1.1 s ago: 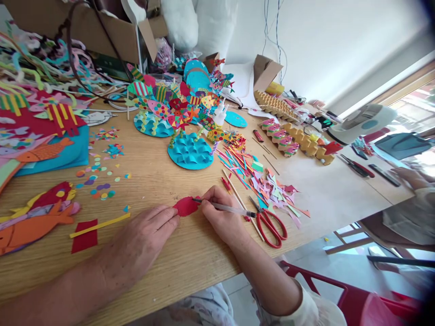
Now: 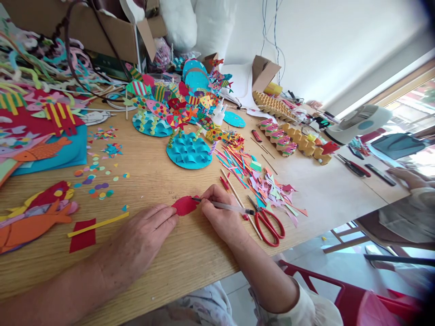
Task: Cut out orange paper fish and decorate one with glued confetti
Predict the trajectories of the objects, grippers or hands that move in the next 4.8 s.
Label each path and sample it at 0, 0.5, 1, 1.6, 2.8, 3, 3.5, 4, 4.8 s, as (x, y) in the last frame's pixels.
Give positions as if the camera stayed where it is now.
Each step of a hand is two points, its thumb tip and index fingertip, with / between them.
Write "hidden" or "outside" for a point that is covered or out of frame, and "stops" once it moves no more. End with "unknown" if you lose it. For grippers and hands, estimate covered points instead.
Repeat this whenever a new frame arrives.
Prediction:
translucent pen with black ends: (224, 206) (225, 209) (214, 215) (215, 217) stops
right hand: (205, 202)/(203, 205) (203, 202)/(203, 206) (193, 210)/(191, 212) (192, 211)/(192, 213) (195, 212)/(193, 215) (194, 213)/(192, 216) (195, 214)/(193, 217) stops

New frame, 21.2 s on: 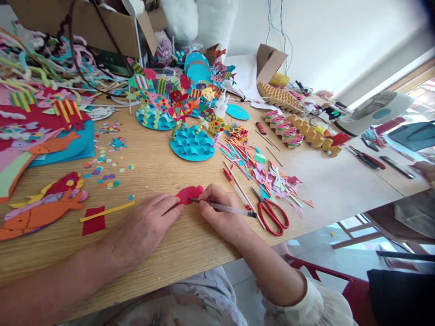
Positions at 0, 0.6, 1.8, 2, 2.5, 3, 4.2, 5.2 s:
left hand: (169, 213)/(184, 208) (169, 213)/(185, 207) (169, 213)/(185, 207) (169, 212)/(186, 207) (179, 217)/(189, 207) stops

